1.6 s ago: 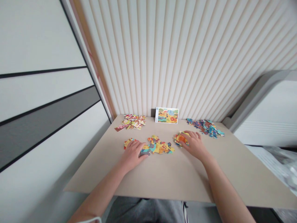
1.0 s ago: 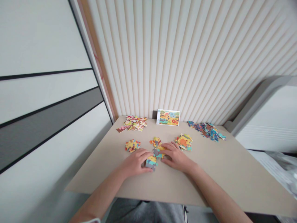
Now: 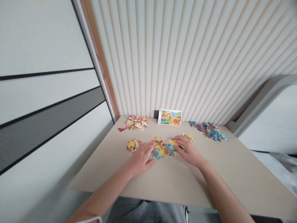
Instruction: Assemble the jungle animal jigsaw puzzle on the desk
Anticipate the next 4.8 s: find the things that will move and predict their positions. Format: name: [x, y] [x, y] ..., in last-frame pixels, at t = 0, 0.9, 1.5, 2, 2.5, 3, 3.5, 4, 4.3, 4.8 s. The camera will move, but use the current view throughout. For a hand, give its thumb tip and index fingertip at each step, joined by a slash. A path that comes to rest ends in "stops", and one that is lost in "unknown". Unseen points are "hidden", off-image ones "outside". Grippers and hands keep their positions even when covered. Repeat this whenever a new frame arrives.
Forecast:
pile of yellow and turquoise puzzle pieces: [134, 146] [134, 146] [134, 146] [134, 146] [134, 146] [139, 144] [138, 143] [140, 143] [137, 144] [137, 144]
small bunch of mixed jungle puzzle pieces: [161, 148] [160, 150] [161, 146] [158, 152] [155, 147] [159, 146] [157, 147] [167, 149] [170, 149] [166, 149]
left hand: [154, 161]/[157, 145] [154, 164]/[158, 152] [150, 154]/[150, 141] [154, 162]/[156, 146] [147, 155]/[150, 143] [138, 147]/[139, 138] [138, 145]/[138, 136] [143, 147]/[144, 137] [163, 151]/[168, 142] [159, 150]/[163, 139]
right hand: [175, 147]/[173, 148] [168, 156]/[164, 146] [172, 149]/[170, 137] [161, 161]/[157, 149] [162, 151]/[160, 143] [161, 151]/[160, 148] [156, 152]/[157, 146] [186, 142]/[186, 136] [178, 147]/[175, 142] [173, 156]/[170, 144]

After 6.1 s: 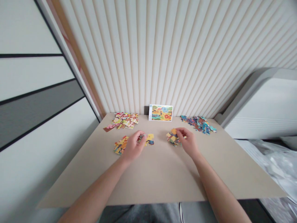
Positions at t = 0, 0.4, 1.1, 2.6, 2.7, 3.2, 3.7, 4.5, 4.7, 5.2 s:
pile of jungle puzzle edge pieces: [174, 137] [175, 137] [167, 141] [167, 145] [166, 145] [162, 146] stops
pile of yellow and turquoise puzzle pieces: [123, 146] [129, 143] [124, 143] [121, 143] stops
left hand: [146, 136]/[146, 138] [128, 137]/[129, 137] [127, 149]/[132, 138] [162, 156]/[163, 137] [162, 156]/[161, 136] [155, 158]/[155, 140] [156, 160]/[156, 141] [151, 160]/[154, 142] stops
right hand: [177, 132]/[174, 132] [175, 135]/[176, 128] [167, 139]/[166, 130] [177, 133]/[175, 135] [177, 133]/[175, 135] [176, 134]/[173, 135] [172, 135]/[171, 133] [178, 135]/[175, 131] stops

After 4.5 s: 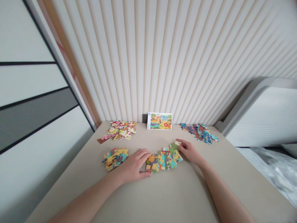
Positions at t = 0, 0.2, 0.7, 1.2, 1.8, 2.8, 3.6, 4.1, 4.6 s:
green and cream treetop puzzle piece: [175, 146] [175, 147] [174, 149] [174, 152] [174, 151] hidden hidden [180, 153] [181, 143]
pile of jungle puzzle edge pieces: [162, 161] [162, 161] [162, 161] [161, 161] [162, 162] [161, 171] [161, 173] stops
left hand: [150, 177]/[153, 155] [151, 176]/[154, 155] [150, 176]/[153, 155] [154, 178]/[153, 157] [153, 179]/[157, 157] [153, 176]/[159, 163] [154, 174]/[162, 160] [154, 176]/[160, 164] [154, 176]/[161, 165]
right hand: [178, 146]/[175, 141] [179, 146]/[176, 143] [179, 147]/[176, 144] [171, 158]/[168, 147] [172, 156]/[170, 151] [179, 152]/[174, 148] [178, 154]/[174, 150] [179, 158]/[180, 152] [185, 140]/[184, 137]

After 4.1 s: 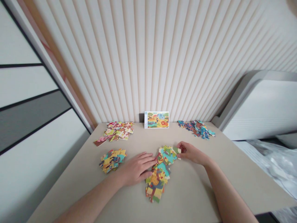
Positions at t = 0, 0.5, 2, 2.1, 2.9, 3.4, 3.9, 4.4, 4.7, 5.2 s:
green and cream treetop puzzle piece: [178, 151] [178, 140] [176, 147] [176, 147] [178, 146] [178, 144] [165, 143] [154, 153] [148, 145] [147, 146]
left hand: [152, 175]/[159, 163] [152, 175]/[159, 164] [152, 175]/[160, 164] [152, 175]/[160, 164] [152, 175]/[160, 164] [152, 174]/[159, 163] [150, 158]/[151, 145] [152, 160]/[152, 146] [147, 151]/[146, 141] [144, 151]/[149, 150]
right hand: [177, 155]/[177, 150] [182, 137]/[181, 135] [167, 154]/[168, 149] [167, 154]/[167, 149] [180, 151]/[178, 143] [180, 149]/[176, 140] [169, 145]/[168, 140] [160, 152]/[157, 148] [169, 144]/[165, 144] [176, 141]/[172, 141]

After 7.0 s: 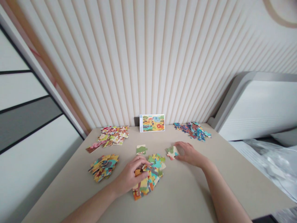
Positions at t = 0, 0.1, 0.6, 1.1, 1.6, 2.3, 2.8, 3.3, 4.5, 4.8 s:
pile of jungle puzzle edge pieces: [149, 175] [149, 175] [149, 175] [152, 176] [153, 178] [157, 178] [157, 178] [154, 177] [151, 183] [151, 183]
left hand: [148, 172]/[150, 166] [145, 165]/[148, 163] [146, 199]/[149, 159] [141, 184]/[152, 169] [144, 181]/[152, 166] [146, 187]/[152, 166] [145, 177]/[148, 158] [136, 186]/[142, 164] [120, 194]/[127, 174] [121, 195]/[126, 176]
right hand: [177, 157]/[174, 146] [177, 157]/[173, 146] [157, 185]/[149, 163] [164, 183]/[157, 167] [164, 166]/[157, 165] [166, 167]/[163, 161] [169, 172]/[166, 165] [176, 161]/[175, 157] [147, 190]/[146, 179] [150, 184]/[145, 172]

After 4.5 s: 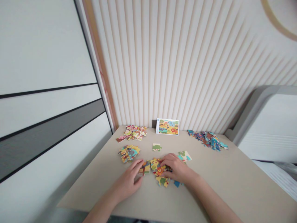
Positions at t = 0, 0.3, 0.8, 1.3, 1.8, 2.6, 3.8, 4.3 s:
orange and red striped puzzle piece: hidden hidden hidden [158, 170] [158, 170] [155, 164] [150, 173] [149, 178]
pile of jungle puzzle edge pieces: [164, 173] [164, 173] [165, 172] [169, 171] [169, 169] [169, 169] [174, 162] [174, 162]
left hand: [139, 176]/[146, 161] [140, 177]/[144, 163] [142, 178]/[146, 170] [141, 178]/[146, 170] [142, 177]/[146, 169] [143, 176]/[147, 162] [144, 180]/[146, 174] [143, 177]/[144, 179]
right hand: [161, 176]/[160, 169] [164, 173]/[160, 163] [164, 172]/[159, 162] [172, 166]/[166, 158] [162, 179]/[156, 166] [161, 172]/[156, 158] [154, 183]/[150, 176] [151, 192]/[151, 186]

